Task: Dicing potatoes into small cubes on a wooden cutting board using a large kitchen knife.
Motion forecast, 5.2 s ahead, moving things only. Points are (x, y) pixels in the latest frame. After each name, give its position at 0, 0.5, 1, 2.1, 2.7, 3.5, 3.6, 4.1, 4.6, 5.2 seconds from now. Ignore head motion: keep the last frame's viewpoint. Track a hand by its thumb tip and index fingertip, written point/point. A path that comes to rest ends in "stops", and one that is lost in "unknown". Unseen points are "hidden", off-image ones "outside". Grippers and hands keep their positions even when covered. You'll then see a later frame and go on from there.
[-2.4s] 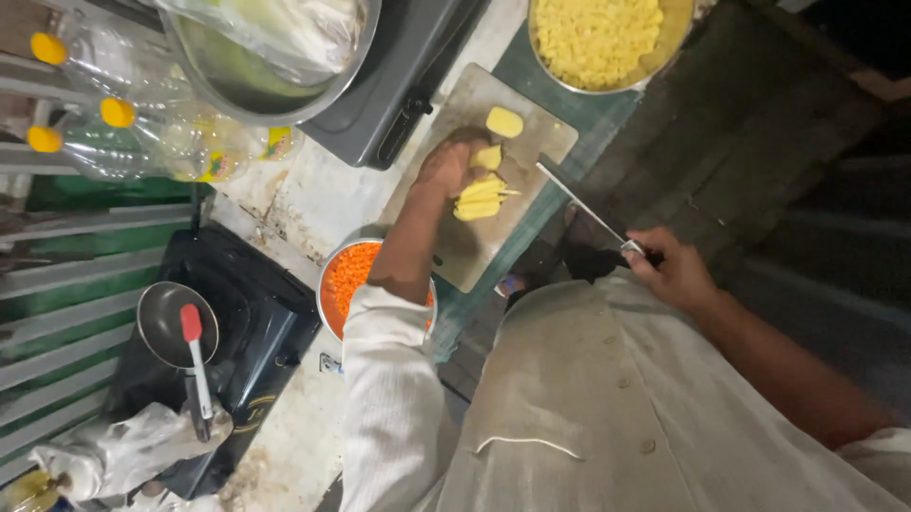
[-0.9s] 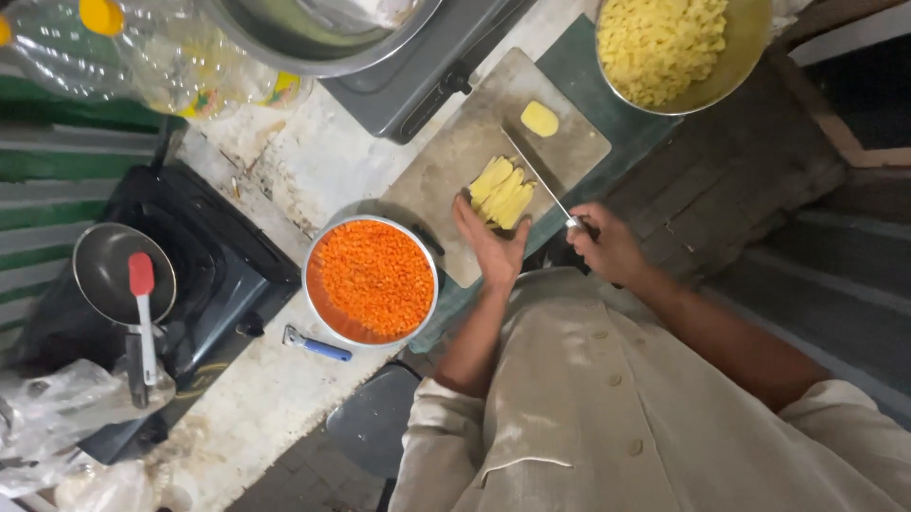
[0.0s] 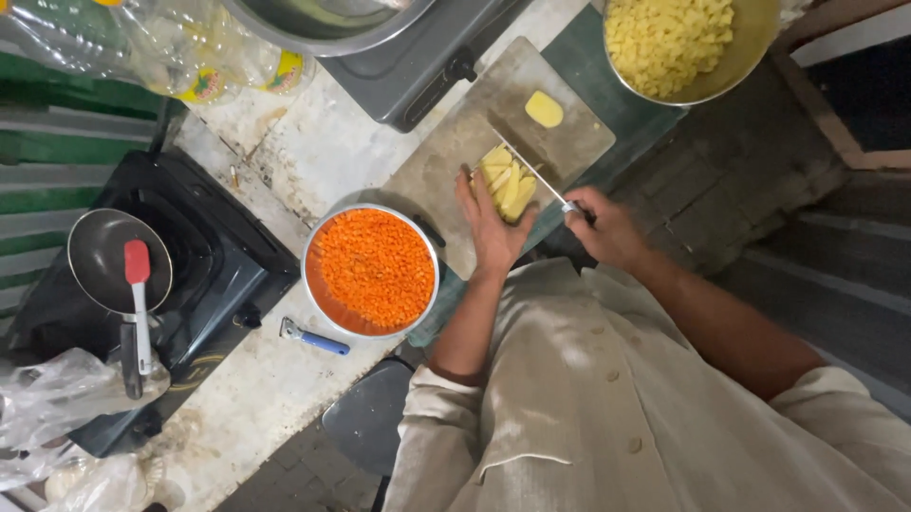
large kitchen knife: (538, 175) (549, 173) (557, 162) (540, 184) (545, 179) (546, 173) (548, 175) (541, 184) (538, 181) (547, 173)
left hand: (535, 208)/(475, 168) (534, 197)/(505, 163) (536, 227)/(464, 173) (523, 206)/(488, 155) (513, 221)/(494, 221) (514, 183)/(512, 170) (512, 185)/(508, 171) (528, 204)/(491, 150) stops
right hand: (566, 216)/(566, 197) (582, 220)/(581, 202) (586, 210)/(586, 196) (573, 227)/(570, 209) (573, 224)/(574, 207) (583, 224)/(576, 206) (582, 224)/(575, 206) (571, 228)/(564, 213) (570, 229)/(562, 215) (580, 220)/(574, 207)

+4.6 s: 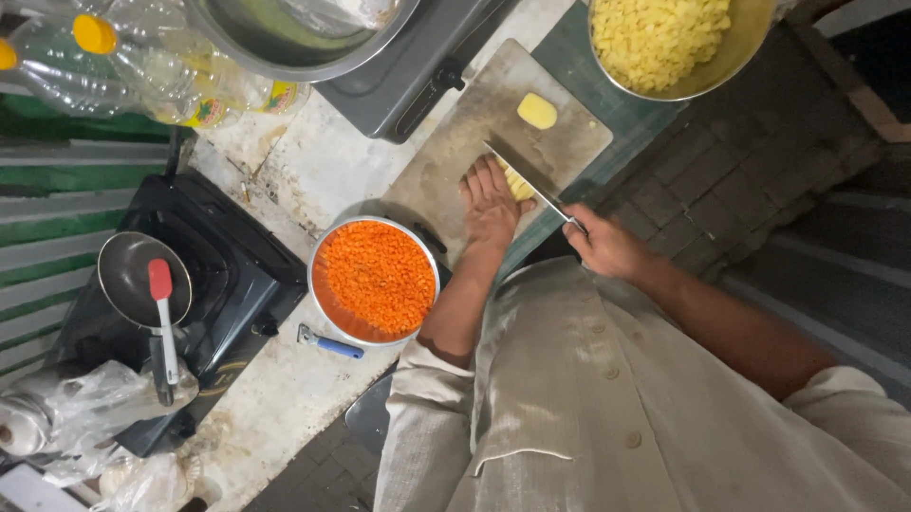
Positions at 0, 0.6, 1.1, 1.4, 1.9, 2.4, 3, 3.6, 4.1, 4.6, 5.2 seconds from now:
large kitchen knife: (535, 186) (545, 177) (548, 176) (550, 175) (544, 189) (540, 190) (533, 183) (539, 179) (546, 176) (541, 181) (540, 182)
left hand: (535, 205)/(490, 156) (527, 203)/(491, 157) (537, 206)/(530, 189) (540, 208)/(524, 183) (540, 205)/(524, 186) (532, 197)/(520, 184) (532, 193)/(520, 180) (540, 204)/(520, 184) (538, 203)/(508, 168) stops
right hand: (569, 233)/(562, 219) (579, 224)/(575, 210) (585, 217)/(577, 210) (588, 218)/(583, 206) (576, 229)/(577, 222) (570, 234)/(578, 227) (568, 228)/(576, 231) (570, 218)/(577, 219) (580, 220)/(585, 216) (573, 223)/(579, 222) (575, 227)/(580, 220)

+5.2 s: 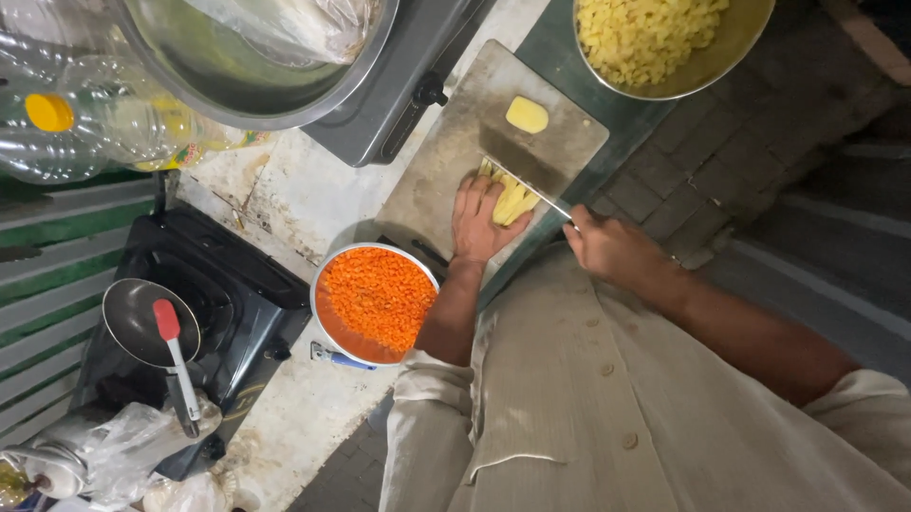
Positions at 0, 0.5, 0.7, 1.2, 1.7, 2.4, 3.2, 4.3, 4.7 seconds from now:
large kitchen knife: (534, 191) (541, 187) (539, 196) (523, 196) (507, 180) (521, 198) (507, 187) (520, 207) (502, 193)
left hand: (533, 209)/(503, 184) (531, 210)/(509, 193) (533, 211)/(508, 193) (532, 209)/(513, 192) (530, 205)/(513, 187) (529, 214)/(512, 198) stops
right hand: (574, 235)/(579, 226) (580, 235)/(584, 231) (579, 239)/(584, 232) (567, 242)/(573, 244) (546, 217)/(555, 216) (563, 239)/(566, 230) (544, 219)/(552, 222) (560, 244)/(564, 239) (542, 232)/(556, 232)

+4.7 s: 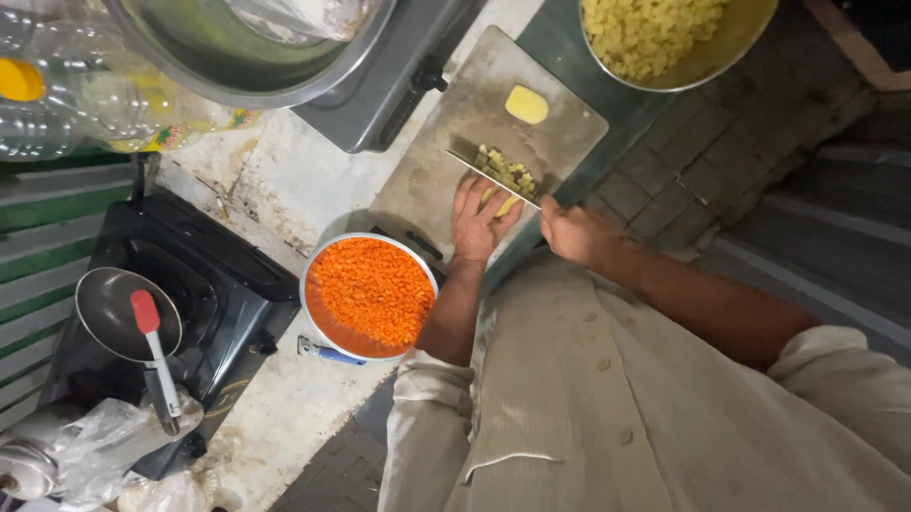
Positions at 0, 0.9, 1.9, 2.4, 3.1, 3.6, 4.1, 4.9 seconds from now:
left hand: (520, 199)/(510, 193) (521, 213)/(507, 205) (516, 203)/(502, 197) (516, 203)/(503, 198) (514, 212)/(499, 208) (513, 208)/(499, 202) (511, 204)/(496, 199) (509, 215)/(494, 209)
right hand: (542, 225)/(554, 225) (554, 236)/(560, 223) (540, 225)/(552, 234) (529, 210)/(534, 201) (549, 237)/(548, 224) (544, 232)/(547, 227) (525, 216)/(533, 206) (543, 240)/(547, 226)

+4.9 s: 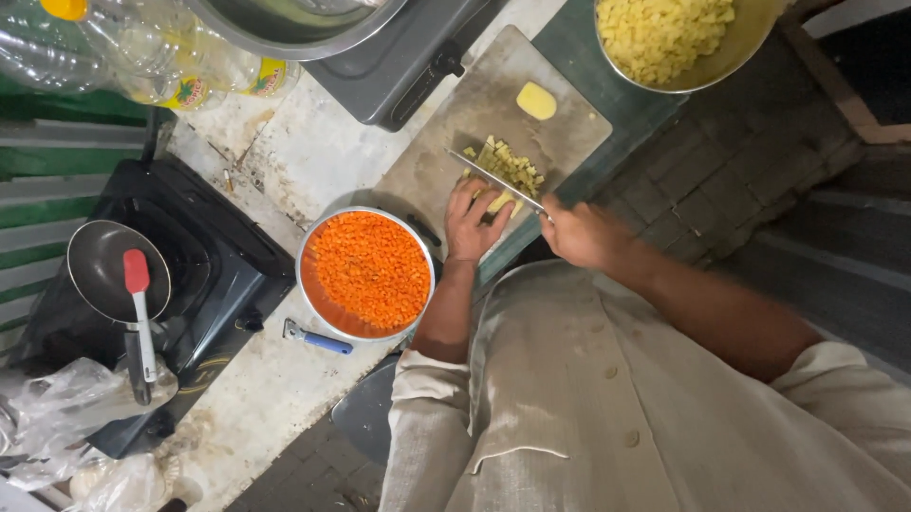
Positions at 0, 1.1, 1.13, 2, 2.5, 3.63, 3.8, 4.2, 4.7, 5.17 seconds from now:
large kitchen knife: (505, 185) (485, 177) (481, 172) (496, 185) (493, 191) (489, 159) (491, 165) (491, 183) (490, 193) (486, 194)
bunch of cut potato strips: (504, 175) (495, 160) (493, 157) (500, 173) (499, 172) (491, 178) (492, 177) (498, 174) stops
left hand: (514, 200)/(501, 192) (510, 190)/(498, 181) (510, 190)/(497, 182) (506, 198)/(487, 191) (504, 196)/(486, 190) (531, 216)/(484, 187) (523, 213)/(478, 185) (521, 218)/(483, 190) (515, 210)/(489, 194) (510, 208)/(486, 193)
right hand: (546, 224)/(551, 213) (522, 209)/(535, 204) (520, 209)/(533, 203) (545, 223)/(546, 211) (537, 226)/(537, 216) (532, 193)/(541, 187) (535, 201)/(544, 196) (538, 224)/(542, 213) (538, 229)/(537, 218) (528, 231)/(539, 227)

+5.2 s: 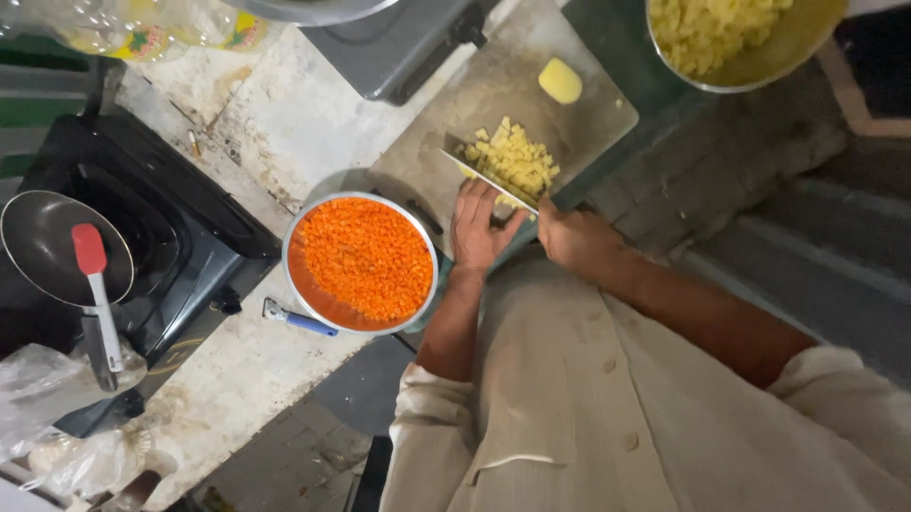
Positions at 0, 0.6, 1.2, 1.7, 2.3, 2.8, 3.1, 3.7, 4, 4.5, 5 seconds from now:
large kitchen knife: (497, 185) (500, 172) (501, 190) (495, 187) (496, 179) (497, 193) (486, 185) (495, 169) (514, 155) (527, 160) (524, 185)
bunch of cut potato strips: (510, 162) (508, 168) (508, 165) (506, 163) (508, 166) (508, 167) (506, 166) (506, 169) (499, 168) (508, 185) (512, 164)
left hand: (526, 205)/(501, 187) (526, 214)/(500, 195) (522, 211)/(500, 195) (519, 207)/(499, 192) (518, 210)/(499, 197) (504, 207)/(497, 200) (503, 205)/(498, 199) (506, 215)/(499, 204) (516, 201)/(516, 197) (496, 170)/(496, 159) (546, 223)/(532, 179)
right hand: (541, 229)/(552, 223) (549, 219)/(552, 201) (550, 236)/(553, 222) (543, 231)/(549, 224) (541, 220)/(545, 207) (544, 232)/(546, 219) (531, 228)/(535, 214) (536, 210)/(550, 210) (547, 205)/(562, 199) (560, 212)/(575, 213) (582, 222)/(581, 202)

